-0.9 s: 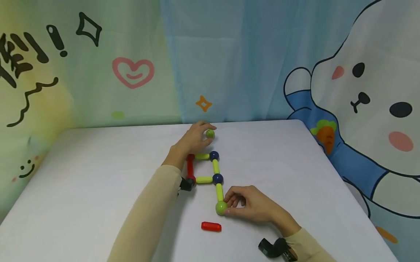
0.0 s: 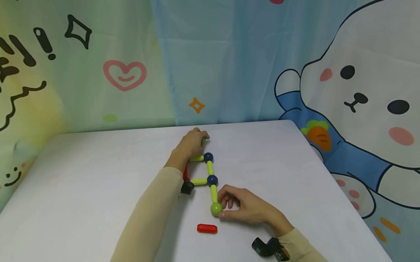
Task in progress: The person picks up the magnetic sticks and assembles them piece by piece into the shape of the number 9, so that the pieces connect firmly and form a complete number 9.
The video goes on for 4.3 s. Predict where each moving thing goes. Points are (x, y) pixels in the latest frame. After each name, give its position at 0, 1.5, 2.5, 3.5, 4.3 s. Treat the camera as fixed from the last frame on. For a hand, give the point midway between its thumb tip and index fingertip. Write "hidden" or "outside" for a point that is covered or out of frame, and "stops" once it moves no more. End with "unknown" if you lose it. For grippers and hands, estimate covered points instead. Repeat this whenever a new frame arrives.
green magnetic ball: (203, 140) (198, 144) (181, 175) (175, 203) (175, 209)
left hand: (211, 142) (207, 145) (192, 173) (186, 202) (185, 208)

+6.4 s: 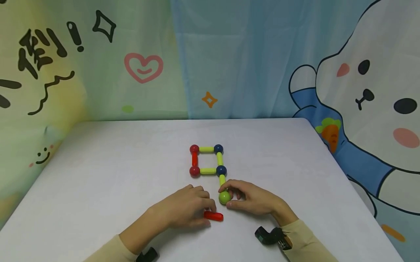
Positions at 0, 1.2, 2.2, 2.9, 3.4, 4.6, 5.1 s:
red magnetic stick: (213, 216) (208, 207) (208, 202) (211, 199) (210, 198) stops
left hand: (217, 216) (215, 207) (214, 201) (213, 198) (211, 197) (201, 193) (193, 198)
right hand: (228, 196) (228, 196) (228, 196) (228, 196) (223, 196) (213, 199) (213, 197)

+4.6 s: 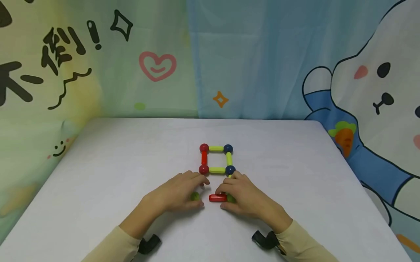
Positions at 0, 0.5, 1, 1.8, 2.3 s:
green magnetic ball: (195, 196) (195, 196) (191, 194) (201, 196) (205, 196)
left hand: (210, 193) (202, 197) (198, 193) (208, 194) (211, 195)

